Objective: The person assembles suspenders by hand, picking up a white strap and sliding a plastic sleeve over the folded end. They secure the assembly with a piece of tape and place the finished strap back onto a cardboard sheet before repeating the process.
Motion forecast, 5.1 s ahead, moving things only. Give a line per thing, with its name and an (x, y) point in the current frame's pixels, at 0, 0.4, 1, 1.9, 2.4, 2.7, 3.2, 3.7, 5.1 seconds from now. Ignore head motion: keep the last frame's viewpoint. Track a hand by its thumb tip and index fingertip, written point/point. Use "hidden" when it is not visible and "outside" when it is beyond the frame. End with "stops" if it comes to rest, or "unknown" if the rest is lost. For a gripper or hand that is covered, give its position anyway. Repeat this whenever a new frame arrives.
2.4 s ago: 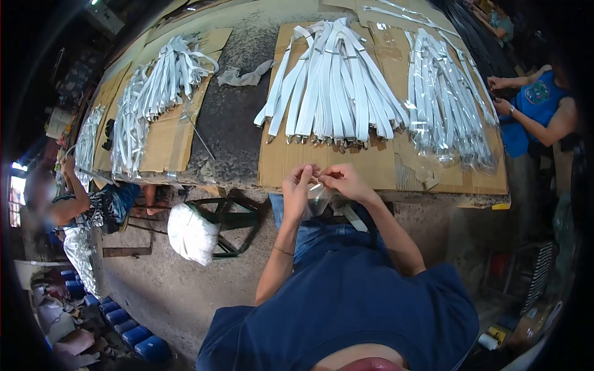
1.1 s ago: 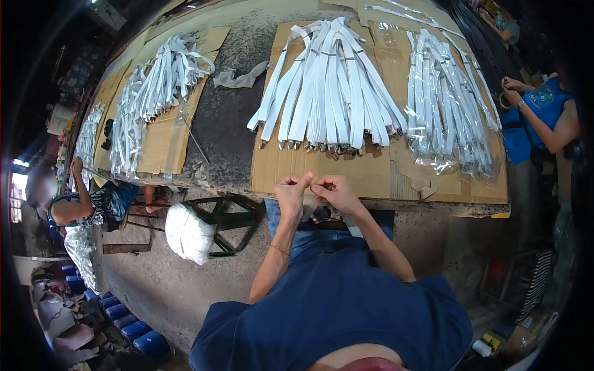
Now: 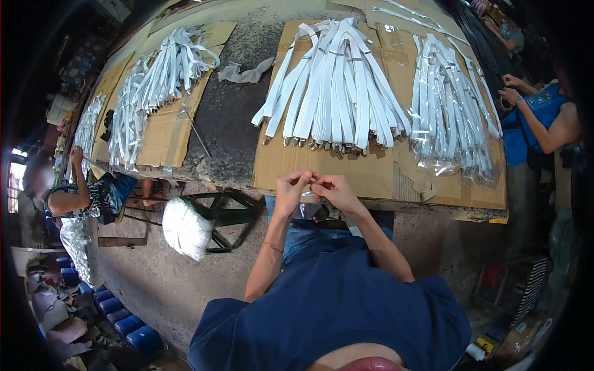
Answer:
white Y-shaped suspenders: hidden hidden hidden hidden hidden (337, 70) (340, 71) (345, 72) (314, 68)
clear plastic sleeve: (310, 200) (310, 201) (316, 198) (312, 202) (309, 201) (299, 200) (302, 200) (309, 197) (312, 186)
left hand: (310, 173)/(313, 172) (308, 172)/(308, 174) (313, 175)/(313, 175) (306, 171)/(306, 177) (301, 169)/(305, 168) (300, 172)/(298, 173) (304, 174)/(303, 174) (313, 169)/(311, 169) (318, 166)/(316, 165)
right hand: (314, 186)/(314, 191) (316, 186)/(315, 190) (321, 178)/(316, 174) (315, 195)/(313, 190) (313, 188)/(311, 185) (325, 137)/(332, 137) (325, 131)/(331, 135) (328, 137)/(331, 137) (318, 138)/(328, 133)

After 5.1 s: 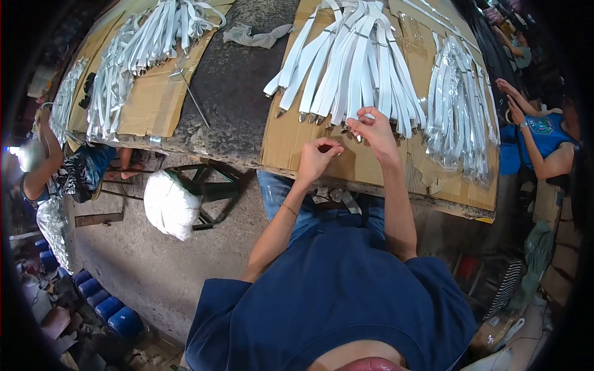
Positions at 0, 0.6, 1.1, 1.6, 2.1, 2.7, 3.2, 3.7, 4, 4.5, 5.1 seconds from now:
white Y-shaped suspenders: (360, 46) (354, 57) (357, 61) (355, 70) (356, 86) (368, 106) (368, 110) (367, 112) (369, 111) (385, 20) (364, 54)
clear plastic sleeve: (330, 170) (333, 174) (333, 174) (328, 178) (321, 180) (332, 173) (345, 168) (350, 165) (349, 165) (315, 100) (315, 100)
left hand: (340, 148)/(337, 147) (339, 152)/(337, 149) (341, 148)/(342, 151) (337, 154)/(339, 158) (336, 160)/(339, 162) (353, 148)/(355, 147) (366, 132)/(364, 129) (370, 125)/(369, 124) (371, 120)/(369, 123) (391, 6)/(390, 11) (363, 55)/(353, 31)
right hand: (349, 120)/(358, 116) (342, 133)/(349, 122) (343, 129)/(347, 118) (344, 117)/(340, 119) (344, 106)/(339, 108) (369, 117)/(368, 115) (372, 130)/(372, 128) (381, 123)/(376, 124) (398, 132)/(395, 128) (416, 140)/(419, 137) (378, 153)/(377, 151)

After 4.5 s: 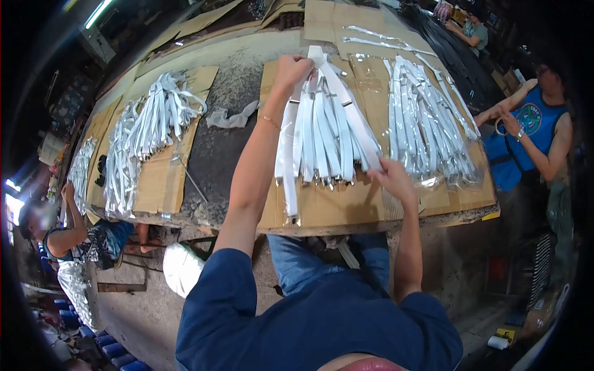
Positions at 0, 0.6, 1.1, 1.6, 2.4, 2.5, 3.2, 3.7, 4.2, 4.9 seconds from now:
white Y-shaped suspenders: (320, 74) (319, 111) (313, 103) (315, 100) (321, 102) (320, 103) (321, 103) (316, 101) stops
clear plastic sleeve: hidden hidden (170, 196) (168, 203) (160, 203) (155, 204) (122, 184) (105, 195) (159, 189) (186, 183)
thin metal rod: (194, 183) (194, 183) (194, 183) (194, 183) (194, 183) (194, 183) (194, 183) (194, 183) (210, 148) (194, 173)
left hand: (310, 64)/(312, 68) (303, 116)/(291, 98) (169, 232)/(177, 229) (166, 231)/(167, 232) (148, 226)/(151, 223) (144, 227)/(146, 228) (91, 214)/(93, 209) (39, 193)/(42, 192) (157, 210)/(159, 210) (171, 188)/(173, 187)
right hand: (372, 172)/(376, 168) (349, 194)/(349, 192) (343, 194)/(344, 192) (344, 194)/(347, 190) (346, 193)/(347, 190) (346, 193)/(347, 191) (346, 193)/(348, 192) (253, 207)/(261, 195) (227, 164)/(232, 159) (208, 176)/(205, 173)

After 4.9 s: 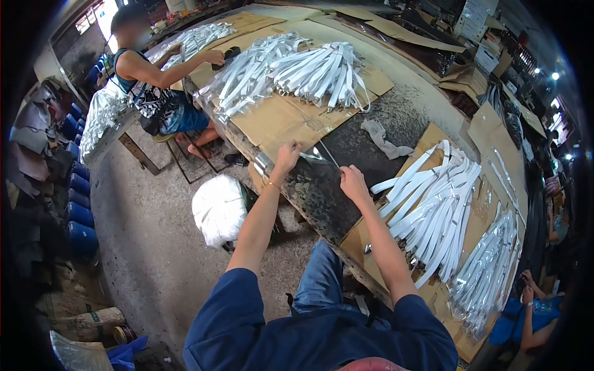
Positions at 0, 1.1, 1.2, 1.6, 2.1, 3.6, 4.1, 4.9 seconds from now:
clear plastic sleeve: (313, 154) (360, 262) (366, 274) (368, 296) (380, 307) (411, 321) (403, 315) (402, 306)
left hand: (298, 146)/(299, 145) (373, 256)/(378, 245) (379, 264)/(380, 261) (382, 282)/(381, 279) (389, 291)/(390, 291) (420, 307)/(419, 305) (415, 295)/(411, 296) (410, 290)/(403, 294)
right hand: (344, 173)/(343, 168) (372, 256)/(369, 253) (376, 270)/(372, 266) (380, 294)/(374, 290) (381, 301)/(376, 302) (425, 312)/(424, 308) (413, 312)/(411, 308) (403, 309)/(403, 302)

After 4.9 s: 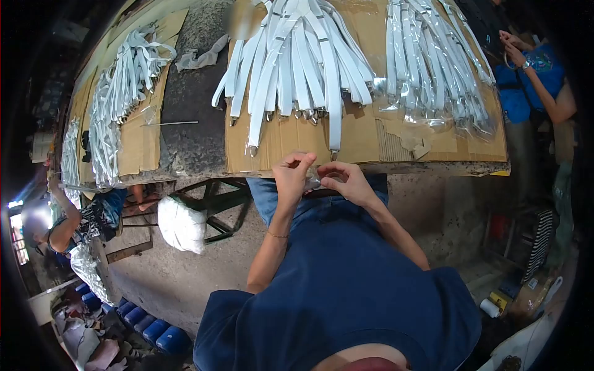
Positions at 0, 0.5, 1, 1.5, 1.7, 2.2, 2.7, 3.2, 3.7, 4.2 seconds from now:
clear plastic sleeve: (313, 180) (317, 162) (322, 176) (325, 180) (326, 178) (321, 178) stops
left hand: (311, 153)/(310, 163) (313, 153)/(315, 145) (316, 160)/(315, 156) (323, 164)/(324, 160) (319, 165)/(318, 165) (320, 161)/(317, 162) (320, 163)/(318, 162) (321, 164)/(318, 163) stops
right hand: (322, 180)/(319, 171) (328, 166)/(326, 164) (324, 164)/(322, 153) (332, 168)/(331, 161) (341, 139)/(348, 133) (329, 132)/(328, 132) (325, 135)/(327, 135) stops

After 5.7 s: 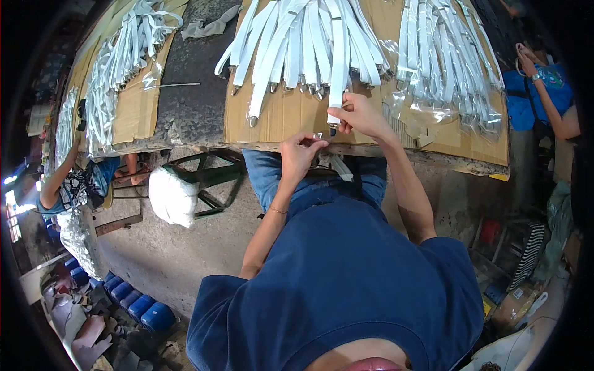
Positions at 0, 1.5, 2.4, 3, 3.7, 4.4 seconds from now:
white Y-shaped suspenders: (312, 7) (318, 8) (328, 48) (331, 78) (335, 89) (340, 99)
clear plastic sleeve: (324, 157) (323, 145) (320, 154) (320, 147) (337, 141) (345, 143)
left hand: (324, 142)/(318, 141) (325, 108)/(329, 111) (324, 133)/(327, 133) (326, 117)/(327, 117) (337, 101)/(342, 102) (336, 117)/(345, 117)
right hand: (331, 110)/(332, 110) (328, 95)/(328, 102) (334, 86)/(332, 91) (326, 100)/(322, 100) (344, 97)/(342, 100) (348, 107)/(345, 107)

